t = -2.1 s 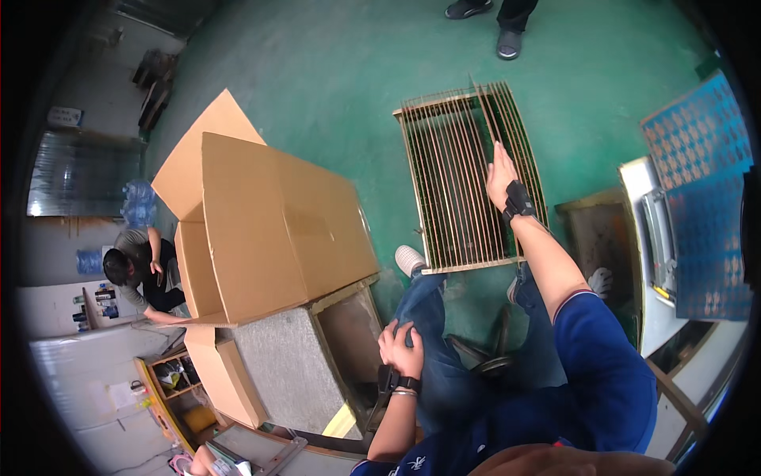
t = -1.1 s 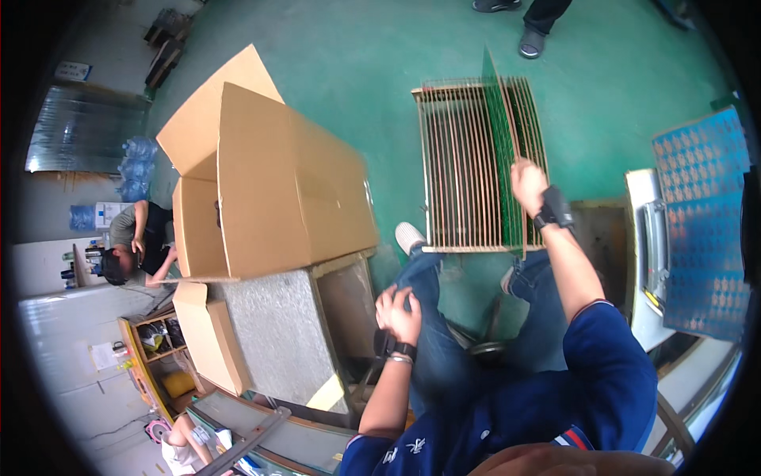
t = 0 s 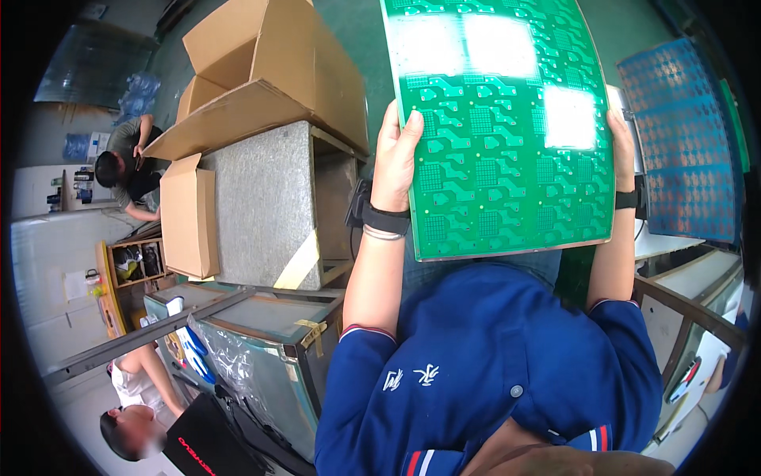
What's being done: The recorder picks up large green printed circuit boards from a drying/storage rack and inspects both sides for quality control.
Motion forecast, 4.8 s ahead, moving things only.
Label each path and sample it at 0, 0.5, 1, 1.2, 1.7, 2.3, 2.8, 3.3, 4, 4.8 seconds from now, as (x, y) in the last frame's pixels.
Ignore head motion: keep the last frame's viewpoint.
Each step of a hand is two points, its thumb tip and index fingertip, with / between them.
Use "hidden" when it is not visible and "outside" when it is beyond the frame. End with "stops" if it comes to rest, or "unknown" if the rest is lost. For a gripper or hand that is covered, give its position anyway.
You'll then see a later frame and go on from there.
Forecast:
green printed circuit board: (505, 117) (519, 76) (525, 58) (515, 51) (524, 112) (509, 101) (497, 102) (498, 69) (501, 72) (476, 62)
left hand: (417, 112)/(423, 97) (433, 136)/(431, 113) (431, 129)/(436, 112) (421, 98)/(419, 83) (427, 99)/(424, 85) (378, 107)/(410, 95) (404, 122)/(409, 104) (416, 134)/(417, 111) (414, 133)/(414, 112) (397, 164)/(400, 139)
right hand: (609, 111)/(590, 99) (622, 105)/(602, 94) (629, 111)/(610, 92) (626, 108)/(617, 90) (631, 90)/(612, 60) (614, 100)/(608, 71) (606, 100)/(592, 73) (610, 109)/(598, 78) (606, 98)/(588, 81) (623, 100)/(609, 83)

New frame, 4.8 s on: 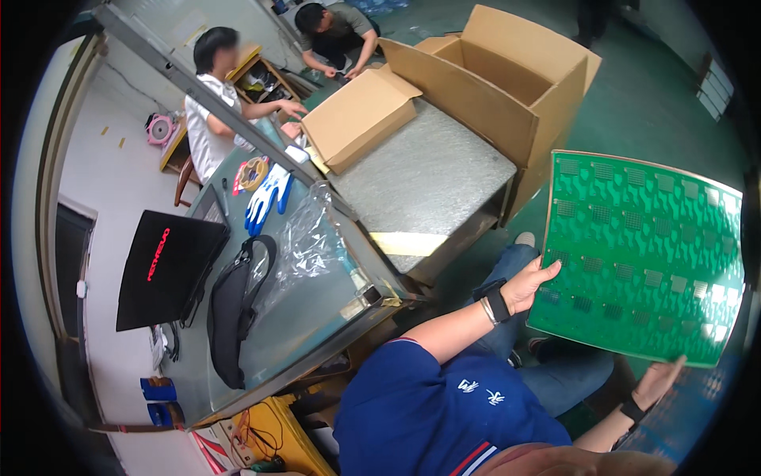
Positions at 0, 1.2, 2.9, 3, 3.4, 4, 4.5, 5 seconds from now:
green printed circuit board: (644, 256) (603, 290) (604, 334) (610, 321) (617, 313) (631, 296) (671, 283) (667, 263)
left hand: (559, 264)/(570, 252) (531, 258)/(542, 249) (526, 253)/(539, 250) (528, 250)/(541, 245) (515, 247)/(518, 224) (530, 253)/(539, 251) (561, 295)/(564, 296) (529, 262)/(529, 257)
right hand: (681, 359)/(684, 342) (680, 385)/(681, 376) (679, 356)/(695, 349) (696, 376)/(705, 351) (692, 372)/(699, 347) (676, 363)/(679, 339) (669, 353)/(671, 343) (663, 298)/(670, 297)

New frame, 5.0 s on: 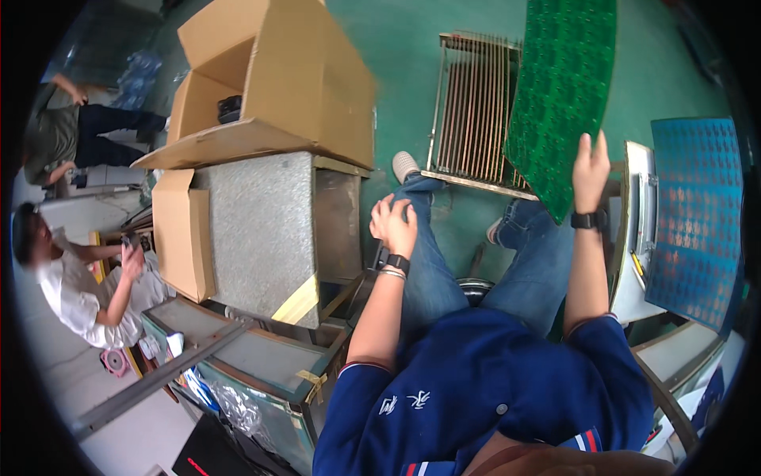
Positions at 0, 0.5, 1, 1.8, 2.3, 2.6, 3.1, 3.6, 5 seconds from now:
green printed circuit board: (561, 89) (558, 108) (537, 113) hidden hidden hidden hidden hidden hidden
green printed circuit board: hidden hidden hidden hidden (521, 97) (580, 91) (553, 79) (539, 163) (504, 201)
left hand: (409, 208)/(406, 202) (404, 207)/(402, 204) (405, 205)/(404, 202) (404, 209)/(405, 204) (414, 203)/(412, 200) (415, 195)/(415, 193) (498, 247)/(497, 194) (412, 267)/(421, 230) (358, 254)/(365, 233)
right hand: (586, 134)/(594, 122) (584, 138)/(588, 123) (549, 136)/(556, 123) (500, 140)/(507, 122) (537, 109)/(542, 107) (653, 145)/(642, 137) (628, 198)/(610, 170) (696, 201)/(693, 173) (666, 227)/(664, 207)

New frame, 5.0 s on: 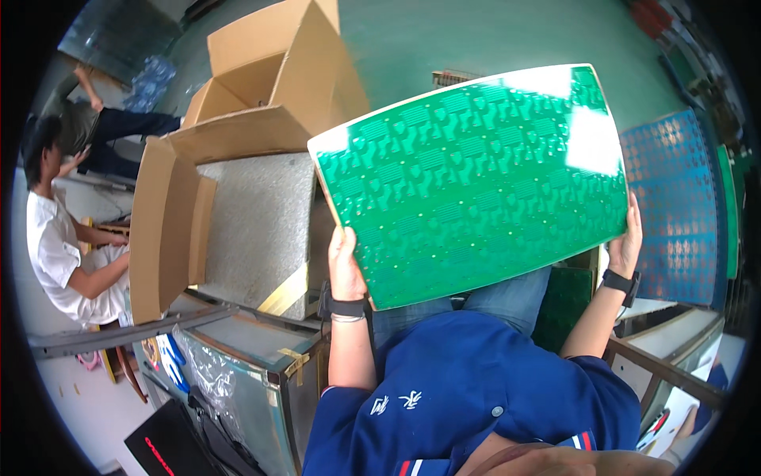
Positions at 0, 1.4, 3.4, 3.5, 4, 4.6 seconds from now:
green printed circuit board: (478, 184) (509, 223) (520, 130) (523, 130) (575, 115) (509, 129)
left hand: (350, 226)/(358, 212) (366, 238)/(364, 220) (405, 211)/(418, 192) (419, 211)/(427, 191) (404, 218)/(406, 211) (398, 215)/(399, 211)
right hand: (633, 207)/(629, 192) (637, 196)/(632, 176) (580, 222)/(563, 196) (574, 223)/(560, 198) (588, 174)/(589, 163) (515, 163)/(523, 152)

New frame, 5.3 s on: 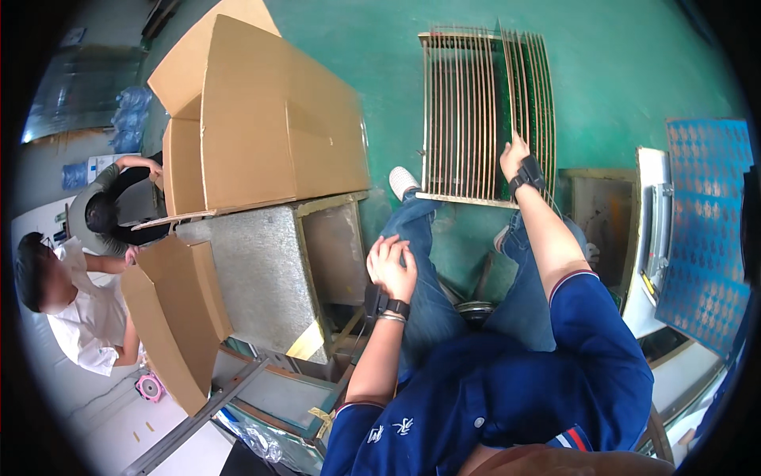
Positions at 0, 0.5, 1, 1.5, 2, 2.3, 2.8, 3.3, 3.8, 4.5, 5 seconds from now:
green printed circuit board: hidden hidden (494, 102) (575, 133) (526, 208) (504, 243) (502, 260) (480, 259) (483, 254) (482, 284) (484, 286)
left hand: (397, 253)/(398, 249) (401, 253)/(401, 247) (403, 246)/(402, 242) (451, 268)/(461, 247) (436, 361)/(430, 312) (370, 335)/(373, 307) (355, 325)/(362, 302) (342, 330)/(350, 307) (353, 328)/(360, 310) (343, 319)/(353, 311) (334, 320)/(343, 309)
right hand: (497, 145)/(502, 129) (487, 155)/(491, 141) (524, 127)/(528, 126) (670, 236)/(653, 214) (627, 268)/(616, 240) (698, 235)/(693, 213) (690, 263)/(693, 235) (679, 251)/(675, 223) (664, 228)/(656, 213) (662, 250)/(660, 228) (660, 255)/(657, 233)

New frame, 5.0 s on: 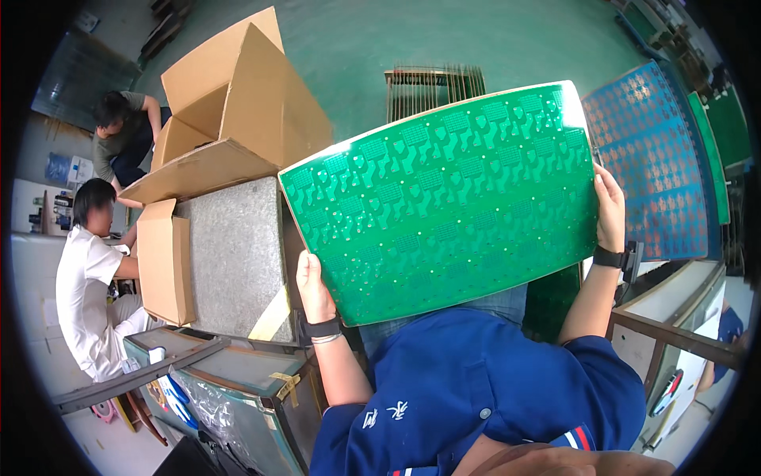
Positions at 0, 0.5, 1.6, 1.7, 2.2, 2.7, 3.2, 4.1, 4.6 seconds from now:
green printed circuit board: (446, 202) (486, 241) (467, 210) (467, 211) (488, 196) (495, 199) (489, 183) (493, 96) (463, 118)
left hand: (312, 254)/(321, 246) (333, 263)/(334, 254) (332, 258)/(333, 239) (328, 256)/(334, 238) (329, 254)/(332, 237) (331, 254)/(338, 241) (349, 248)/(349, 233) (370, 230)/(370, 222) (370, 230)/(372, 223)
right hand: (597, 176)/(590, 164) (594, 171)/(604, 152) (618, 172)/(596, 149) (621, 175)/(601, 149) (623, 167)/(601, 137) (616, 158)/(596, 130) (596, 185)/(579, 160) (512, 137)/(513, 134) (474, 141)/(481, 130)

